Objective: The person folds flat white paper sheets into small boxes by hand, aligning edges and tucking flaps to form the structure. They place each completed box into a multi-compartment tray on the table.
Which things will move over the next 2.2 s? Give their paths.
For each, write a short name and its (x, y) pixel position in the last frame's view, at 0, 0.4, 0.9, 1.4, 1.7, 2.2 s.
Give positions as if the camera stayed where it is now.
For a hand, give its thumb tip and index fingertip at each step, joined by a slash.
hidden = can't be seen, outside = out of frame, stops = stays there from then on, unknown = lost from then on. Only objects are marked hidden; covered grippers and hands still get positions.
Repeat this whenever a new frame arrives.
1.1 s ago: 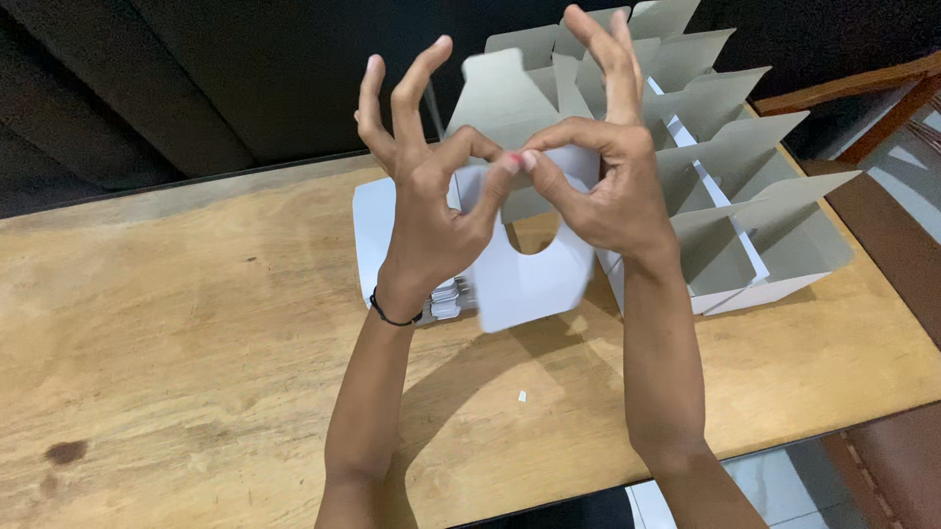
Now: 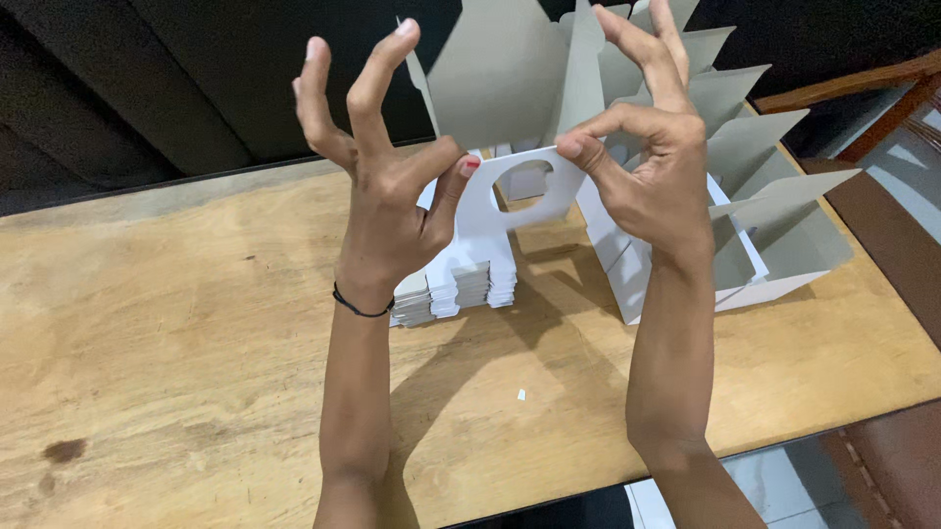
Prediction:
white cardboard box with oval cutout: (507, 125) (501, 125) (521, 107) (520, 117) (520, 108) (501, 85)
left hand: (464, 148)/(446, 189) (474, 150)/(446, 189) (499, 180)/(404, 52) (511, 185)/(427, 53) (508, 184)/(428, 52) (487, 181)/(385, 45)
right hand: (558, 131)/(562, 153) (564, 128)/(575, 148) (598, 106)/(588, 114) (538, 128)/(539, 128) (536, 130)/(544, 120) (581, 158)/(703, 13)

